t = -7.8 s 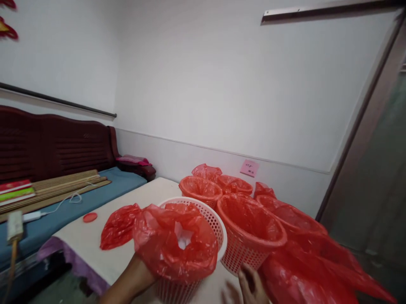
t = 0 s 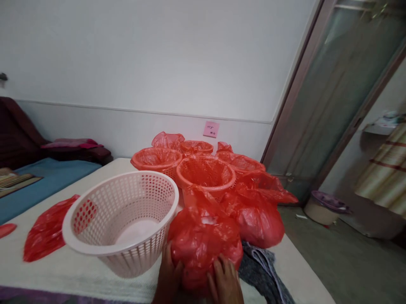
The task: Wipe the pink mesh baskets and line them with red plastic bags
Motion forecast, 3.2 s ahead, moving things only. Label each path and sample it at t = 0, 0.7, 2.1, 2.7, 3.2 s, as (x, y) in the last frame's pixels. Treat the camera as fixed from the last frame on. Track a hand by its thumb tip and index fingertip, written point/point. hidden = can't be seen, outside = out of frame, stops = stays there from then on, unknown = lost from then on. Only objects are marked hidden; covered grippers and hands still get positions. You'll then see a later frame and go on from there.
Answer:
filled red plastic bag: (204, 236) (204, 244) (205, 242) (197, 235) (196, 229)
left hand: (181, 254)/(174, 240) (190, 297)/(191, 280) outside (184, 282)/(180, 274) (184, 276)/(173, 259)
right hand: (210, 271)/(210, 260) outside/(206, 295) outside/(211, 289) (207, 296)/(200, 283) (182, 231)/(186, 229)

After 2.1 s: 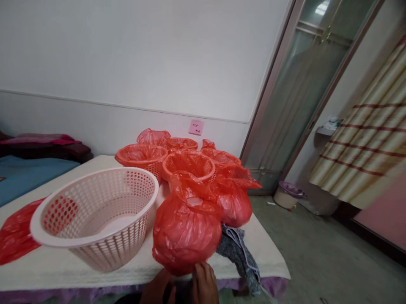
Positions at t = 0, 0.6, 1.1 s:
filled red plastic bag: (188, 227) (181, 221) (181, 217)
left hand: (170, 284)/(173, 281) (169, 261)/(165, 256) (169, 257)/(159, 245)
right hand: (199, 279)/(192, 264) (188, 268)/(182, 258) (167, 218)/(171, 218)

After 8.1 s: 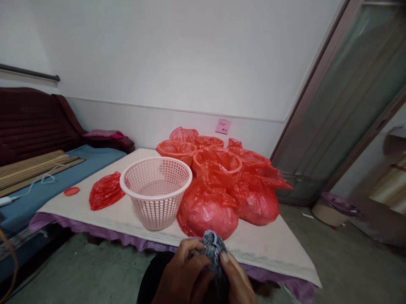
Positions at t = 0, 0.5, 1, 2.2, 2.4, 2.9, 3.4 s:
dark gray speckled cloth: (214, 260) (206, 261) (201, 270) (198, 270) (203, 270) (200, 266) (213, 262)
left hand: (206, 271)/(212, 262) (195, 263)/(202, 264) (192, 253)/(196, 262) (193, 249)/(196, 255) (198, 253)/(204, 262) (180, 219)/(182, 221) (182, 267)/(195, 280)
right hand: (220, 258)/(215, 249) (216, 254)/(201, 246) (197, 279)/(194, 263) (202, 285)/(198, 278) (200, 280)/(194, 274) unknown

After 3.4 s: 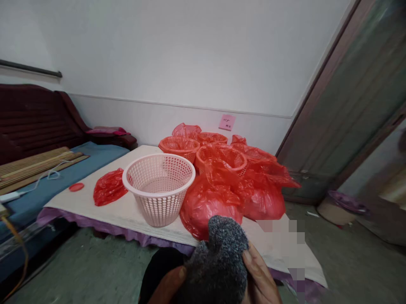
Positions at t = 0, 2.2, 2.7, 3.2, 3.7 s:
dark gray speckled cloth: (218, 262) (226, 263) (217, 266) (212, 269) (204, 262)
right hand: (244, 248)/(237, 233) (249, 240)/(249, 235) (251, 245)/(251, 236) (249, 241)/(249, 236) (241, 232)/(242, 230)

